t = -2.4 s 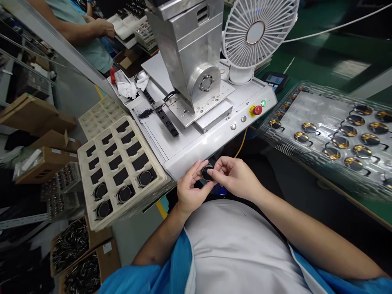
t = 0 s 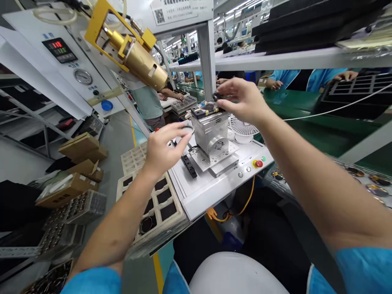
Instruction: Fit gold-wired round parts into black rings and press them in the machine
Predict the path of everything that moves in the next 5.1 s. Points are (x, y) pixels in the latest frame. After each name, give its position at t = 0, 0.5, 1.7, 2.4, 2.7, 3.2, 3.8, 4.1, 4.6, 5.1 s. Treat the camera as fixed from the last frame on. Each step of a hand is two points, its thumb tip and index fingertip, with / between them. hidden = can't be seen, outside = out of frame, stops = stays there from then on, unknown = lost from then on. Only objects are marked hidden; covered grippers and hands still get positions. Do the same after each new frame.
black ring: (217, 96) hidden (245, 216) (235, 224) (236, 225) (241, 234) (232, 224) (227, 230) (243, 235) (236, 232)
black ring: (187, 131) (208, 107) (201, 104) hidden hidden hidden hidden hidden hidden hidden
gold-wired round part: (311, 182) (311, 182) (311, 182) (310, 179) (314, 176) (249, 208) (237, 203) (228, 206) (239, 198) (240, 203)
left hand: (188, 136)/(189, 137) (220, 128)/(213, 108) (235, 227)/(232, 209) (239, 232)/(235, 214) (239, 232)/(234, 215) (244, 249)/(242, 209) (233, 231)/(232, 205) (230, 242)/(223, 206) (248, 249)/(240, 210) (241, 246)/(242, 216)
right hand: (215, 108)/(215, 95) (270, 160)/(273, 150) (245, 231)/(242, 199) (313, 182)/(312, 180) (315, 179)/(310, 177) (251, 209)/(242, 203) (239, 166)/(242, 168) (237, 158)/(245, 157) (236, 197)/(235, 201) (236, 208)/(238, 207)

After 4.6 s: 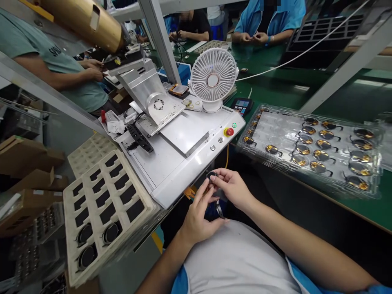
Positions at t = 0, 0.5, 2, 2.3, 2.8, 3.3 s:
black ring: (219, 210) (213, 208) (204, 205) (203, 204) (196, 198) (198, 200)
gold-wired round part: (211, 176) (213, 182) (207, 203) (205, 202) (197, 199) (196, 203)
left hand: (225, 221)/(215, 187) (219, 219)/(217, 193) (209, 218)/(197, 193) (208, 216)/(195, 195) (202, 208)/(192, 191) (207, 208)/(191, 186)
right hand: (207, 177)/(209, 179) (208, 189)/(212, 184) (203, 206)/(209, 195) (196, 208)/(207, 200) (191, 201)/(204, 197) (204, 131)/(213, 135)

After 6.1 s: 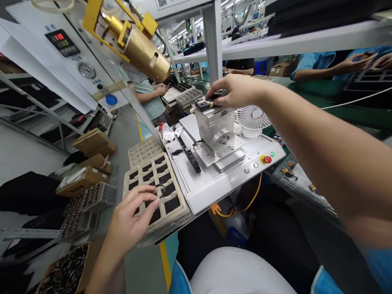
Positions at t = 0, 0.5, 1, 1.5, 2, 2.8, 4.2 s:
black ring: (212, 99) (246, 92) (247, 142) (247, 182) (247, 216) (238, 218) (231, 227)
black ring: (159, 192) (209, 97) (214, 98) (219, 98) hidden hidden hidden
gold-wired round part: (287, 173) (287, 173) (287, 173) (287, 173) (287, 173) (289, 171) (238, 207)
left hand: (157, 201)/(158, 203) (212, 99)/(212, 105) (226, 123)/(216, 103) (223, 220)/(230, 195) (247, 226)/(242, 207) (240, 226)/(236, 209) (228, 236)/(234, 207)
right hand: (212, 104)/(207, 99) (241, 105)/(245, 91) (264, 170)/(270, 155) (263, 172)/(270, 154) (245, 238)/(245, 205) (285, 174)/(286, 173) (242, 209)/(242, 214)

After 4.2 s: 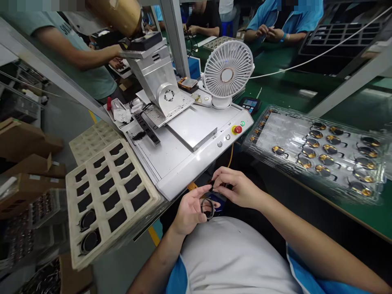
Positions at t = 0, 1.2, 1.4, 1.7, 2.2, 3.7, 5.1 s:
black ring: (207, 208) (223, 207) (220, 208) (219, 205) (207, 195) (209, 197) (204, 190)
gold-wired round part: (213, 185) (220, 171) (216, 176) (220, 177) (210, 194) (211, 196) (204, 190)
left hand: (205, 219)/(209, 186) (228, 219)/(219, 182) (226, 222)/(217, 186) (223, 217)/(223, 189) (210, 206)/(202, 185) (214, 208)/(202, 190) (211, 199)/(196, 178)
right hand: (217, 186)/(217, 191) (217, 170)/(219, 174) (213, 177)/(217, 178) (215, 184)/(218, 181) (208, 195)/(217, 192) (202, 198)/(215, 197) (202, 191)/(212, 192)

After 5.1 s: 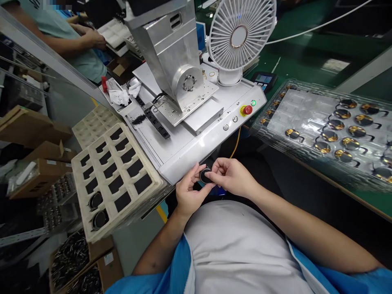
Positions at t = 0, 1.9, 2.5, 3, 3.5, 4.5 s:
black ring: hidden (169, 4) outside hidden hidden (217, 180)
black ring: (96, 200) (91, 202) (88, 17) outside outside hidden
left hand: (213, 184)/(199, 162) (97, 200)/(103, 203) (95, 42)/(109, 58) (184, 38)/outside (178, 169)/(182, 140) (222, 184)/(218, 170)

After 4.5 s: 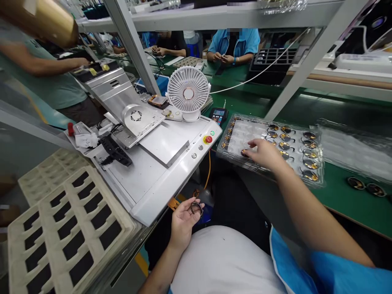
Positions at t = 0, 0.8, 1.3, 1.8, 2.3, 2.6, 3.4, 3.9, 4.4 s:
black ring: (195, 209) (193, 222) (189, 227) (187, 216) (186, 225) (205, 221) (195, 217) (186, 212) (188, 215)
gold-wired round part: (246, 153) (197, 194) (192, 204) (185, 193) (173, 196) (189, 186) (191, 197) (184, 212) (188, 213)
left hand: (199, 213)/(194, 199) (192, 234)/(194, 197) (184, 242)/(190, 200) (184, 227)/(187, 195) (193, 235)/(175, 198) (211, 228)/(197, 193) (199, 227)/(190, 200) (192, 228)/(180, 204) (193, 227)/(181, 205)
right hand: (241, 153)/(242, 149) (202, 199)/(196, 202) (199, 199)/(193, 203) (190, 162)/(193, 163) (187, 163)/(193, 161) (187, 191)/(186, 187) (190, 200)/(198, 197) (184, 218)/(193, 206) (187, 217)/(191, 203)

